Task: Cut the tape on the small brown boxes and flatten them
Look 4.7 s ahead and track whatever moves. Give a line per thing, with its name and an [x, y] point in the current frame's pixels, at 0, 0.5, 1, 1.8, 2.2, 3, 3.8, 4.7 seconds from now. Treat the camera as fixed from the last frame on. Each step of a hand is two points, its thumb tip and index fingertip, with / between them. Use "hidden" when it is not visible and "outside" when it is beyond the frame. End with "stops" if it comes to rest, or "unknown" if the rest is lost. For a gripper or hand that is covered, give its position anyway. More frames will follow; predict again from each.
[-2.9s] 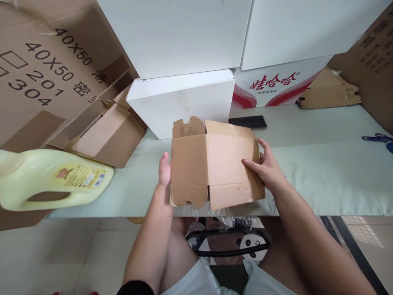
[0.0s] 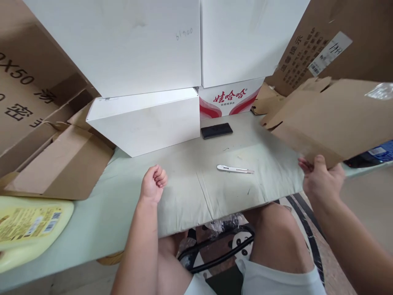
wide small brown cardboard box: [332, 119] [292, 111] [270, 107] stops
narrow small brown taped box: [58, 162] [58, 162] [58, 162] [58, 162] [61, 175] [128, 188] [200, 184] [202, 182]
left hand: [161, 166]/[153, 179] [171, 165]/[161, 178] [167, 166]/[156, 181] [74, 190]/[79, 214] [20, 222]/[35, 245] outside [164, 164]/[164, 161] [181, 162]/[174, 150]

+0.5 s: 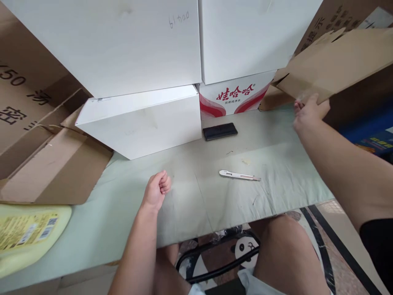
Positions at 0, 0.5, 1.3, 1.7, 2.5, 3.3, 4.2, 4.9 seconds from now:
wide small brown cardboard box: [308, 110] [280, 104] stops
narrow small brown taped box: [54, 166] [54, 166] [54, 166] [57, 179] [123, 196] [199, 193] [201, 189] [188, 185]
left hand: [168, 171]/[157, 185] [163, 173]/[152, 189] [60, 202]/[67, 228] [4, 238]/[20, 262] outside [157, 174]/[158, 169] [177, 170]/[169, 156] [150, 171]/[157, 164]

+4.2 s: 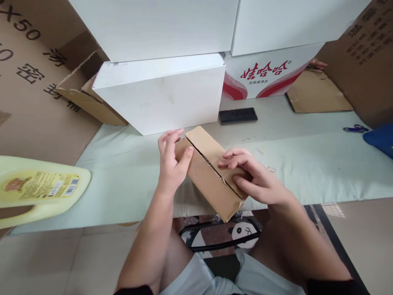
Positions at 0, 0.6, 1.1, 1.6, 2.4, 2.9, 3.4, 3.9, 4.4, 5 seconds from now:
narrow small brown taped box: [212, 172] [199, 166] [197, 165] [214, 173] [222, 165] [214, 168] [213, 167] [218, 167] stops
white utility knife: [253, 164] [253, 164] [253, 164] [253, 164] [253, 164] [253, 164] [247, 161] [290, 141] [300, 160] [269, 175]
left hand: [192, 148]/[185, 133] [164, 146]/[172, 139] [159, 141]/[161, 146] [170, 147]/[188, 152] [189, 148]/[201, 166] [193, 159]/[197, 149] [199, 160]/[201, 151] [205, 161]/[207, 150] [208, 162]/[208, 150] [212, 163]/[209, 148]
right hand: [236, 177]/[226, 172] [243, 169]/[228, 156] [237, 174]/[232, 152] [257, 163]/[247, 137] [240, 156]/[237, 130] [226, 164]/[220, 141] [250, 164]/[244, 160] [282, 144]/[282, 142] [290, 147]/[290, 153] [238, 167]/[234, 162]

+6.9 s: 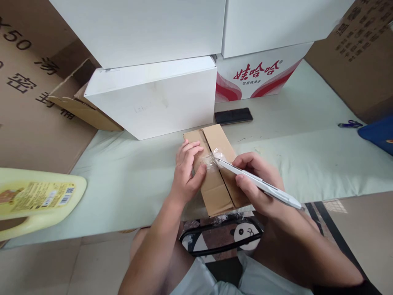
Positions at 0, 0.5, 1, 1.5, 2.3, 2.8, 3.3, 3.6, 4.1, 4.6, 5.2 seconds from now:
white utility knife: [258, 182] [258, 183] [258, 184] [258, 184] [257, 184] [243, 183] [243, 186] [241, 185] [246, 179] [248, 180] [251, 188]
right hand: [234, 175]/[234, 172] [233, 176]/[235, 174] [234, 176]/[235, 175] [233, 177]/[234, 174] [231, 174]/[233, 176] [228, 172]/[226, 169] [230, 175]/[228, 174] [227, 174]/[225, 172] [227, 171]/[228, 169] [227, 172]/[223, 165] [234, 178]/[230, 171]

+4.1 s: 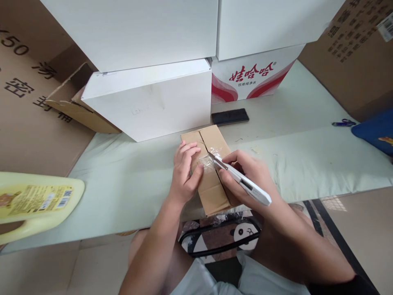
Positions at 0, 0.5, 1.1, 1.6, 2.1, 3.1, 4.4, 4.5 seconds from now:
white utility knife: [241, 179] [243, 180] [246, 187] [246, 188] [249, 189] stops
right hand: [222, 171]/[224, 169] [222, 172]/[219, 165] [230, 178]/[225, 171] stops

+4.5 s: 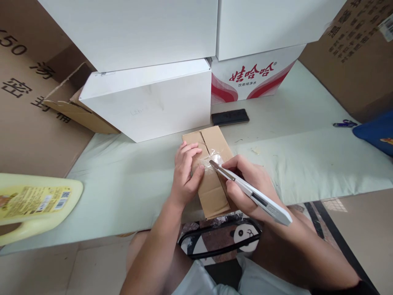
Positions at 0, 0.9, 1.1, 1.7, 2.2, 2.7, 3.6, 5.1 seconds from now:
white utility knife: [251, 192] [253, 194] [253, 194] [244, 189] [244, 191] [246, 192] [250, 194] [258, 197]
left hand: [204, 164]/[203, 153] [204, 164]/[204, 152] [205, 164]/[203, 152] [218, 188]/[221, 172] [217, 185]/[218, 171] [215, 178]/[208, 174] [214, 175]/[209, 174] [213, 175]/[209, 172]
right hand: [230, 181]/[225, 176] [233, 182]/[228, 175] [232, 181]/[228, 174] [227, 174]/[224, 165] [225, 177]/[224, 170] [227, 178]/[225, 173] [228, 179]/[228, 176] [233, 185]/[232, 180]

